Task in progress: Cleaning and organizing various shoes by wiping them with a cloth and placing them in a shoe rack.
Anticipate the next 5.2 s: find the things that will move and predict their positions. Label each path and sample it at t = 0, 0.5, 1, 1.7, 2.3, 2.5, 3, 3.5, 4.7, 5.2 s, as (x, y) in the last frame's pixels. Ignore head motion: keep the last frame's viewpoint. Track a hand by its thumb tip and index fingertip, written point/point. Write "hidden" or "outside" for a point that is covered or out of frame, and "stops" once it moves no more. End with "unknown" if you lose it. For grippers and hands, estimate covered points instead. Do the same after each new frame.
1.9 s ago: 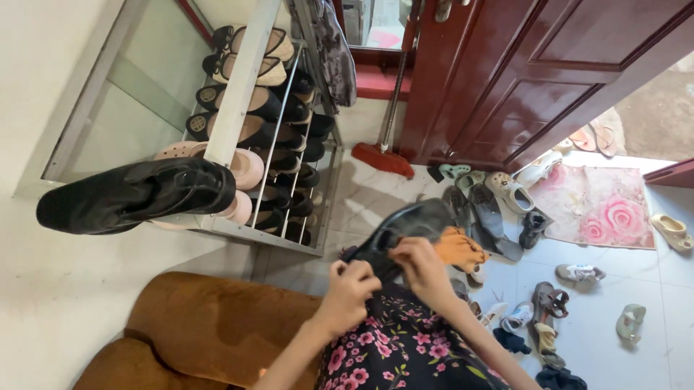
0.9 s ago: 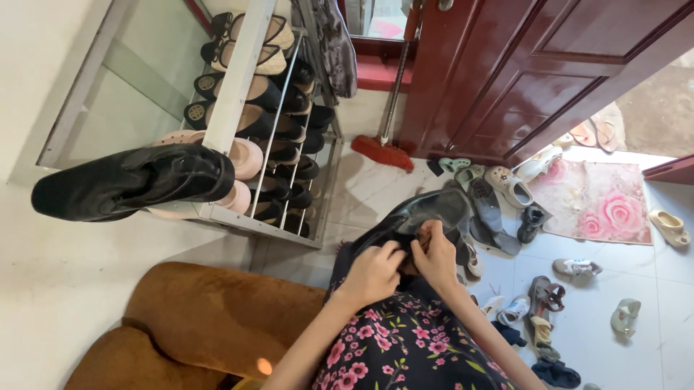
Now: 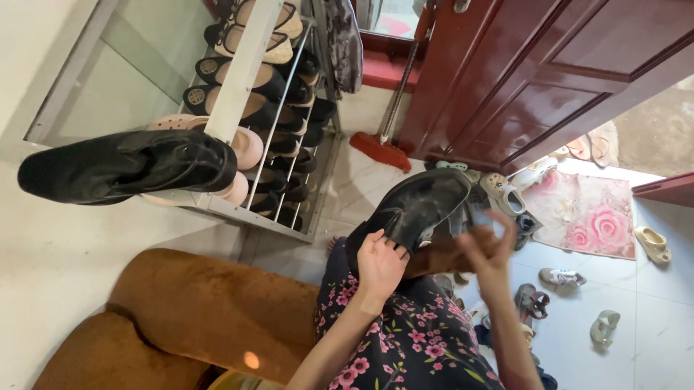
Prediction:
black leather shoe: (412, 211) (437, 203) (417, 209) (415, 205) (398, 231) (403, 229) (402, 222) (408, 197) (394, 226) (390, 235)
orange cloth: (450, 253) (398, 195) (386, 242) (386, 236) (424, 196) (456, 182) (445, 199) (414, 250) (445, 217) (449, 234)
left hand: (380, 232)/(393, 227) (378, 233)/(396, 232) (377, 238)/(396, 231) (375, 238)/(389, 232) (392, 238)/(408, 241) (394, 243)/(397, 254) (384, 235)/(387, 247) (365, 228)/(387, 215) (402, 242)/(406, 252) (396, 247)/(405, 248)
right hand: (463, 238)/(491, 213) (393, 234)/(392, 211) (400, 258)/(389, 242) (396, 245)/(389, 228) (423, 209)/(409, 192) (461, 180)/(462, 164) (447, 189)/(446, 175) (411, 238)/(414, 234) (459, 212)/(463, 210) (460, 220)/(463, 217)

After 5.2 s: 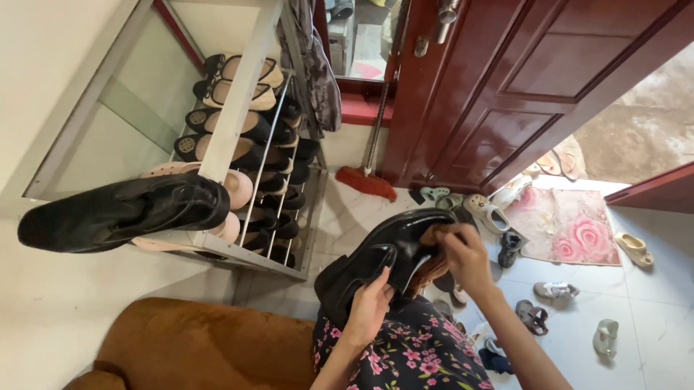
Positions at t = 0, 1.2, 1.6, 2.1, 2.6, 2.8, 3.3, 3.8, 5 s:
black leather shoe: (377, 258) (387, 238) (367, 223) (370, 242) (377, 223) (405, 189) (358, 163) (325, 184) outside
black leather shoe: (124, 212) (124, 212) (124, 212) (124, 212) (124, 212) (124, 212) (124, 212) (124, 212) (125, 228)
orange cloth: (430, 251) (403, 217) (388, 261) (404, 261) (414, 253) (406, 260) (425, 254) (399, 203) (252, 363)
left hand: (384, 269)/(393, 269) (368, 268)/(385, 260) (351, 259)/(367, 251) (351, 270)/(345, 300) (365, 249)/(380, 239) (380, 211)/(396, 203) (351, 192)/(360, 177) (337, 230)/(353, 238) outside
right hand: (439, 237)/(441, 234) (421, 211)/(423, 195) (392, 254)/(397, 249) (399, 202)/(397, 188) (404, 202)/(409, 189) (433, 207)/(439, 194) (449, 210)/(439, 208) (381, 200)/(369, 199) (181, 242)/(146, 238)

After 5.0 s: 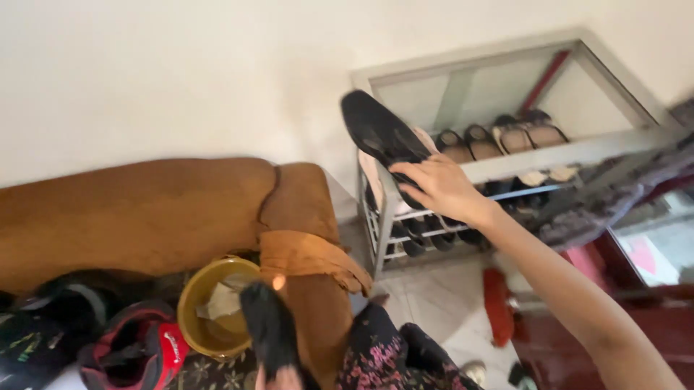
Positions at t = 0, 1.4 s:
black leather shoe: (271, 330) (452, 310)
black leather shoe: (385, 139) outside
left hand: (270, 357)/(280, 348) (438, 327)/(451, 336)
right hand: (403, 185)/(397, 163) outside/(451, 376)

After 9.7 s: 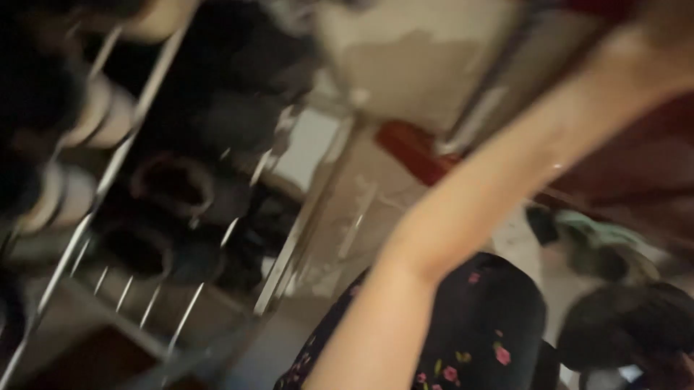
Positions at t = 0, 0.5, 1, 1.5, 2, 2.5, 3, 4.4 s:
pair of dusty dark shoes: hidden hidden (654, 292) outside outside outside outside outside

